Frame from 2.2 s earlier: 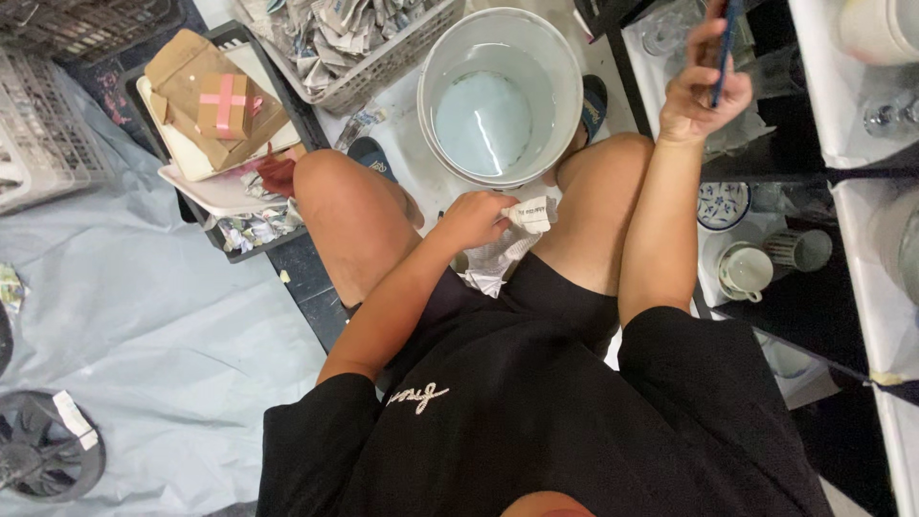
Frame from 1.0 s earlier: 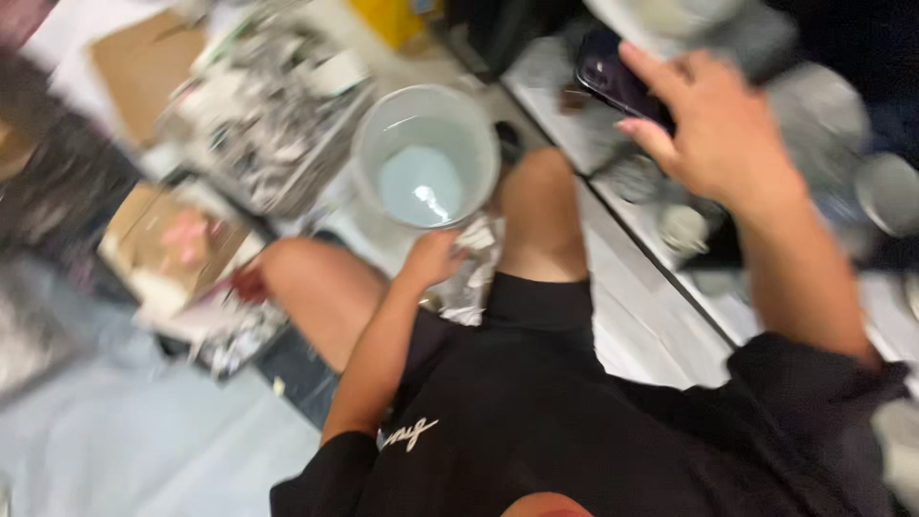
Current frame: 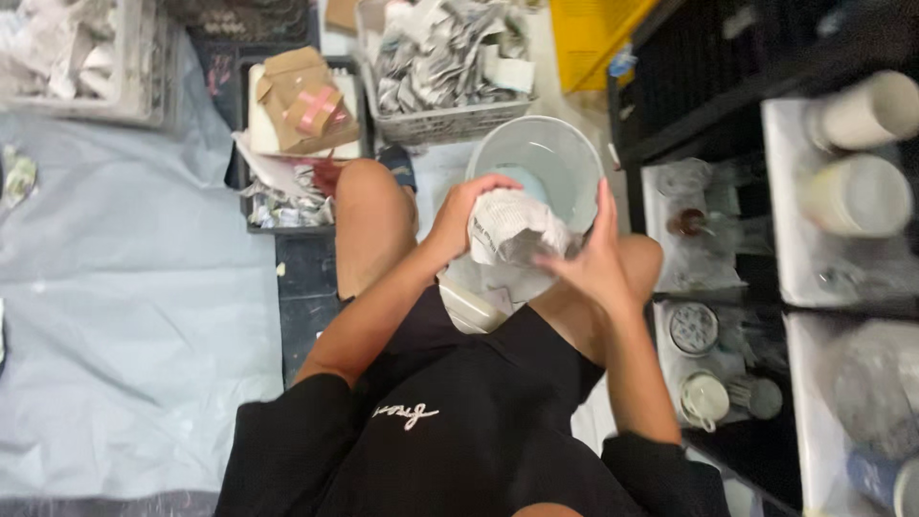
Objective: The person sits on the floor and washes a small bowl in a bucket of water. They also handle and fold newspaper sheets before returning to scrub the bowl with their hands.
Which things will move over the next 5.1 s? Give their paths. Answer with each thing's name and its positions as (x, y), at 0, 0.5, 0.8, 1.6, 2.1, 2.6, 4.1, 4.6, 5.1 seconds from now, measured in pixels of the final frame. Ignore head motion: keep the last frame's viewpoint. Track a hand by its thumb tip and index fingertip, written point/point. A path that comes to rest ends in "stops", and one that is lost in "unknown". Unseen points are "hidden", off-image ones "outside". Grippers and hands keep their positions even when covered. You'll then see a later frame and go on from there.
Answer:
newspaper sheet: (514, 230) (504, 233) (523, 188) (525, 183) (523, 196) (540, 222) (520, 229) (528, 187) (535, 215)
left hand: (511, 216)/(517, 188) (461, 185)/(458, 179) (483, 159)/(465, 126) (485, 172)/(483, 167) (489, 192)/(491, 179) (463, 204)/(494, 207) (516, 221)/(519, 200) (510, 180)/(513, 170) (503, 196)/(518, 186)
right hand: (537, 260)/(609, 180) (550, 221)/(546, 212) (561, 205)/(556, 198) (573, 196)/(571, 190) (581, 194)/(582, 182) (576, 206)/(583, 209) (571, 196)/(564, 191) (538, 201)/(554, 177) (551, 193)/(552, 184)

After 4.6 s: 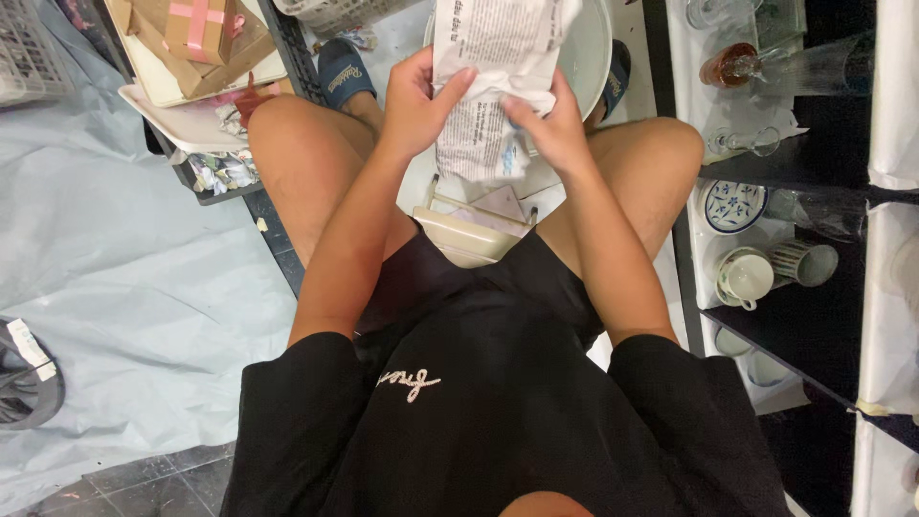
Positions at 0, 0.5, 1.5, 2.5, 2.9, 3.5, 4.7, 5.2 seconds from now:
newspaper sheet: (495, 79) (510, 118) (482, 100) (492, 85) (461, 77) (485, 108) (496, 66) (462, 96)
left hand: (470, 74)/(472, 57) (464, 100)/(479, 85) (441, 61)/(446, 51) (427, 75)/(449, 58) (408, 52)/(424, 35) (467, 91)/(475, 39) (475, 91)/(469, 56) (434, 95)/(454, 94)
right hand: (510, 101)/(532, 53) (529, 79)/(530, 65) (517, 89)/(521, 79) (530, 72)/(533, 58) (529, 92)/(508, 86) (509, 121)/(504, 78) (514, 81)/(517, 68) (501, 82)/(484, 54)

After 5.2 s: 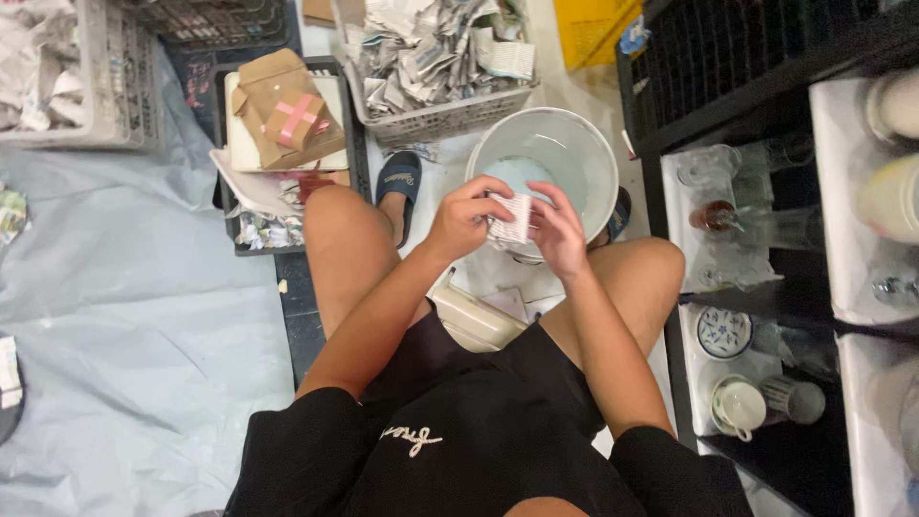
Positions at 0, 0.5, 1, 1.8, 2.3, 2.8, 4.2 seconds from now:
newspaper sheet: (511, 218) (492, 209) (491, 218) (533, 345) (556, 452) (607, 456) (582, 318)
left hand: (492, 214)/(510, 215) (502, 212)/(513, 191) (521, 204)/(521, 197) (573, 391)/(600, 392) outside (653, 507)/(685, 513) (610, 325)/(619, 305)
right hand: (542, 213)/(530, 192) (525, 224)/(528, 193) (528, 228)/(524, 215) (575, 389)/(573, 385) (578, 513)/(593, 474) (621, 472)/(644, 457) (615, 323)/(608, 312)

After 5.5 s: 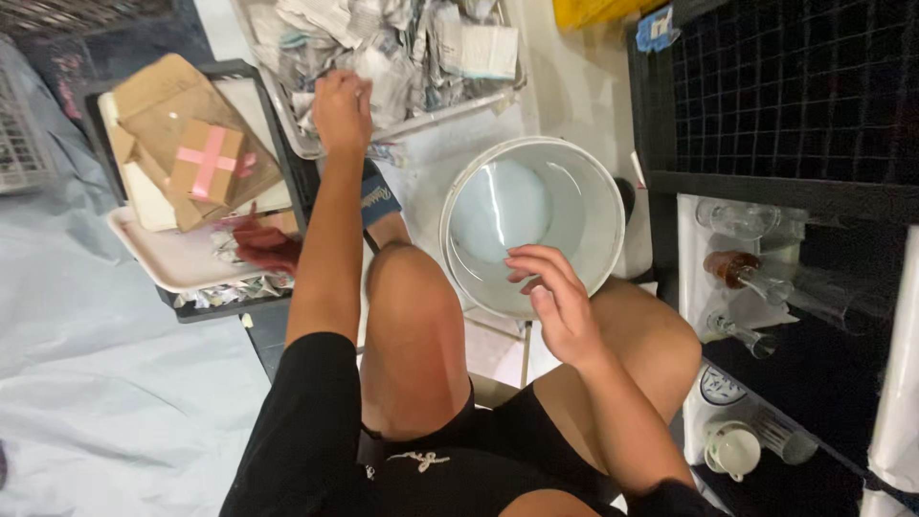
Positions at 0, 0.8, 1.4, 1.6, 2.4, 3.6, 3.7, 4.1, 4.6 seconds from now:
small blue and white checkered bowl: outside outside outside outside outside (569, 246) (568, 235) (567, 213) (559, 243)
left hand: (365, 88)/(361, 86) (523, 284)/(547, 272) outside outside outside (566, 277)/(556, 254) (552, 258)/(542, 240) (554, 275)/(554, 252) (549, 279)/(561, 249)
right hand: (531, 288)/(510, 264) (565, 360)/(558, 343) outside outside outside (588, 270)/(599, 246) (579, 251)/(596, 230) (564, 233)/(588, 213) (571, 245)/(566, 224)

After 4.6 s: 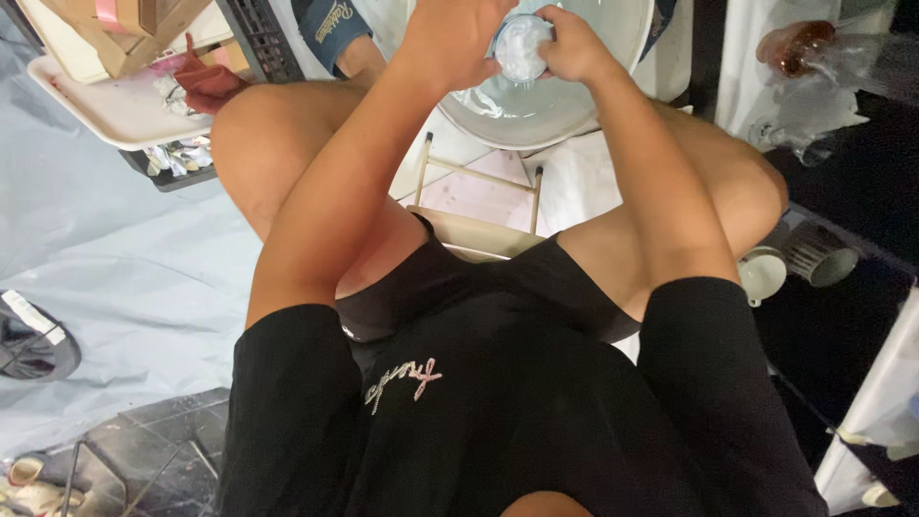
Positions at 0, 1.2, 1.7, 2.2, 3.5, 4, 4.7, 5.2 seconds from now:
small blue and white checkered bowl: (523, 46) (513, 31) (504, 28) (504, 30) (511, 49) (512, 50) (500, 42) (498, 46)
left hand: (500, 66)/(510, 8) (497, 69)/(496, 9) (493, 62)/(487, 13) (497, 72)/(480, 9) (490, 55)/(477, 17) (490, 60)/(479, 26) (488, 64)/(475, 28) (484, 53)/(472, 19)
right hand: (539, 51)/(531, 24) (520, 81)/(500, 54) (530, 68)/(502, 28) (539, 59)/(506, 47) (508, 44)/(515, 47) (501, 47)/(529, 42) (493, 76)/(514, 56) (497, 81)/(513, 59)

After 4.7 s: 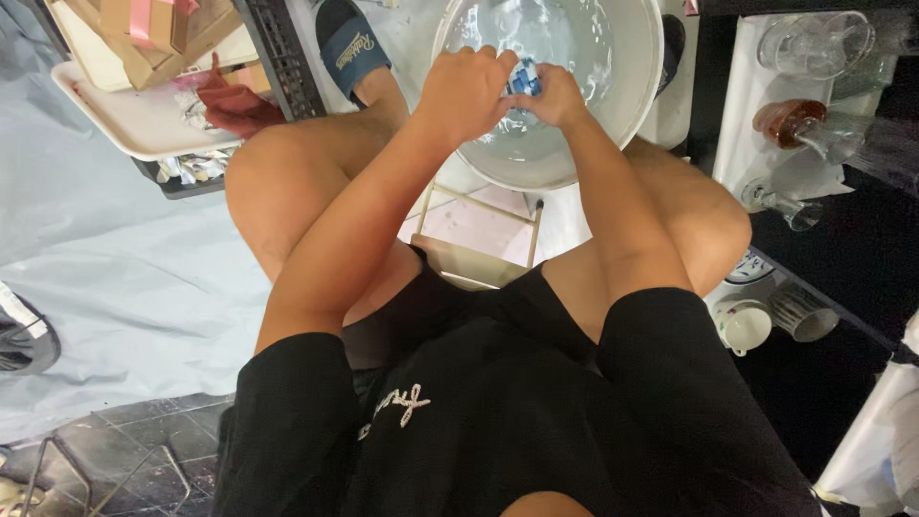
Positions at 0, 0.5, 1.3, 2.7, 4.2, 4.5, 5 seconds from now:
small blue and white checkered bowl: (523, 80) (521, 86) (535, 90) (494, 90) (501, 76) (528, 95) (526, 88)
left hand: (511, 105)/(501, 70) (507, 93)/(499, 61) (532, 136)/(549, 39) (480, 120)/(502, 53) (514, 107)/(486, 48) (523, 130)/(519, 46) (537, 122)/(519, 40)
right hand: (511, 107)/(532, 89) (515, 117)/(533, 98) (545, 136)/(525, 83) (555, 118)/(541, 77) (547, 116)/(543, 64) (555, 99)/(539, 61) (530, 138)/(504, 83)

